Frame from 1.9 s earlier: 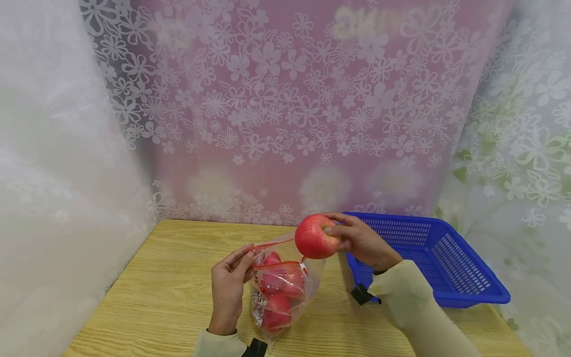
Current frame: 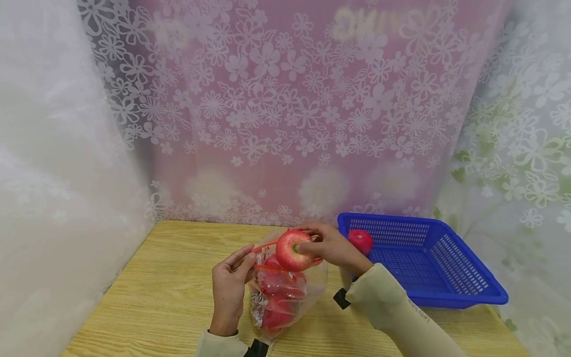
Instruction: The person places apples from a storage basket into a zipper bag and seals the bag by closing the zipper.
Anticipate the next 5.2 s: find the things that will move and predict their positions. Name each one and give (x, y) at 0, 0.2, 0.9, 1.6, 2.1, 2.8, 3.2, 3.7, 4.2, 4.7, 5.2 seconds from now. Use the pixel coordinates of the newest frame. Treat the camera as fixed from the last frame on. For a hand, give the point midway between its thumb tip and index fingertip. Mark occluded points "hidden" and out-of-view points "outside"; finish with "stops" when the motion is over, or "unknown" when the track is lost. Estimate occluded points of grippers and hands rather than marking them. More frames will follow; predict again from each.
red-yellow apple: (295, 250) (295, 252) (297, 255) (292, 259) stops
right hand: (298, 238) (298, 239) (299, 244) (294, 247) (302, 240) (323, 235) (319, 244) (314, 257) (321, 257) (330, 251) (336, 250)

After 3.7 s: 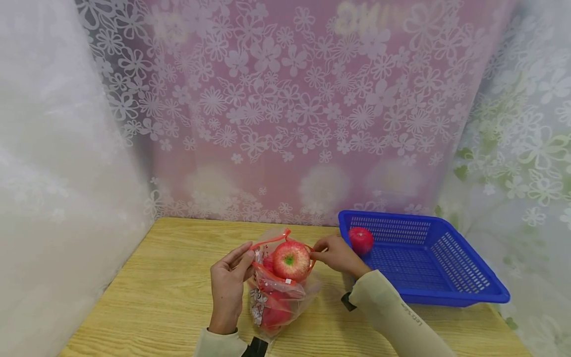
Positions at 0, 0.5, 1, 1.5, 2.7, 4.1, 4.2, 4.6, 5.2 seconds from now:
clear zipper bag with red seal: (283, 285) (284, 283) (287, 280) (291, 279) stops
right hand: (314, 255) (322, 255) (331, 250) (337, 249) (338, 252) (340, 241) (342, 238) (350, 226) (357, 220)

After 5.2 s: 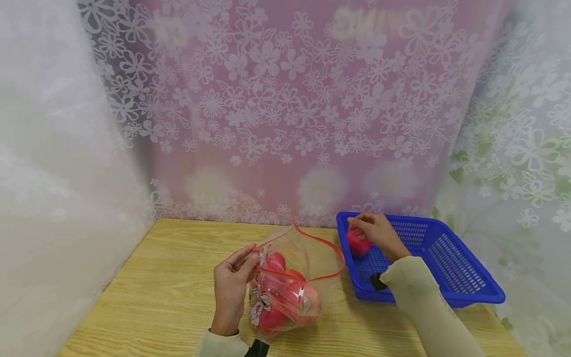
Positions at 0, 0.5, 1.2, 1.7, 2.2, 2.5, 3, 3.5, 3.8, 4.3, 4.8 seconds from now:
right hand: (355, 220) (363, 215) (374, 216) (379, 221) (374, 238) (370, 235) (368, 235) (366, 235) (366, 236) (365, 234) (366, 227)

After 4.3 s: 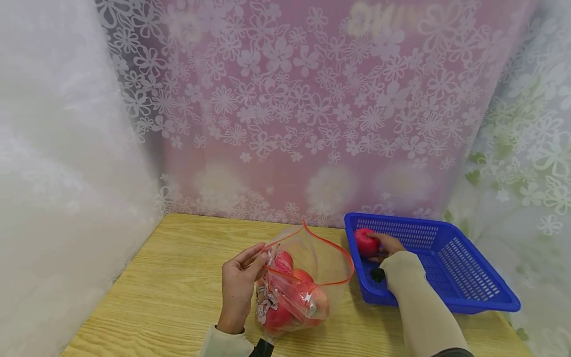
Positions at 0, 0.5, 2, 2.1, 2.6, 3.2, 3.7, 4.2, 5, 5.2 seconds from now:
deep red apple: (367, 243) (367, 235) (371, 227) (371, 228) (374, 234) (371, 233) (367, 235) (359, 239) (341, 249) (336, 252)
right hand: (375, 235) (376, 229) (382, 218) (383, 218) (384, 224) (383, 221) (379, 223) (368, 226) (347, 234) (340, 238)

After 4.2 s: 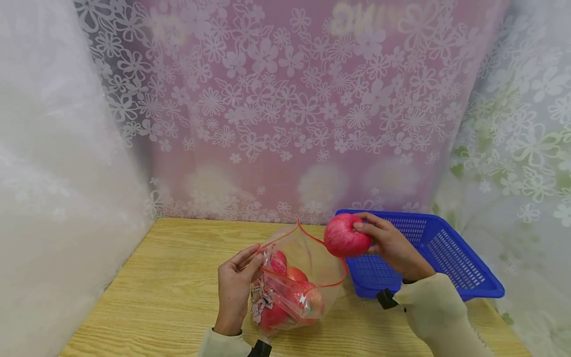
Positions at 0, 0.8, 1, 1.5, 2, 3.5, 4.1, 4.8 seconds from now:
deep red apple: (347, 235) (330, 245) (325, 248) (316, 254) (311, 257) (305, 265) stops
right hand: (356, 222) (336, 230) (329, 234) (317, 242) (313, 245) (325, 251) (321, 293) (308, 315)

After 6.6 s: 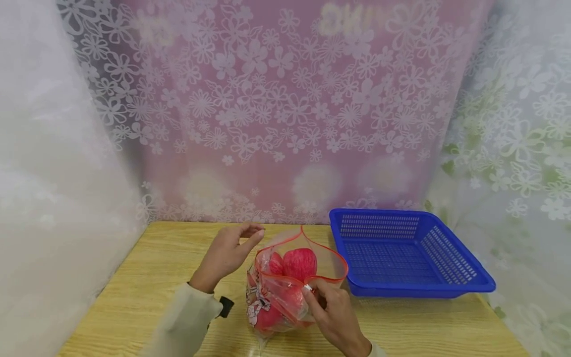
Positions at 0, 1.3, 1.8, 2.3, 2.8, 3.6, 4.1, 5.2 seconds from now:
clear zipper bag with red seal: (290, 284) (291, 285) (291, 286) (283, 281) (280, 274) (277, 261) stops
left hand: (274, 233) (305, 238) (300, 231) (279, 224) (253, 219) (231, 227) (235, 234) (267, 221)
right hand: (309, 291) (317, 299) (320, 299) (332, 284) (343, 248) (340, 226) (344, 232) (344, 235)

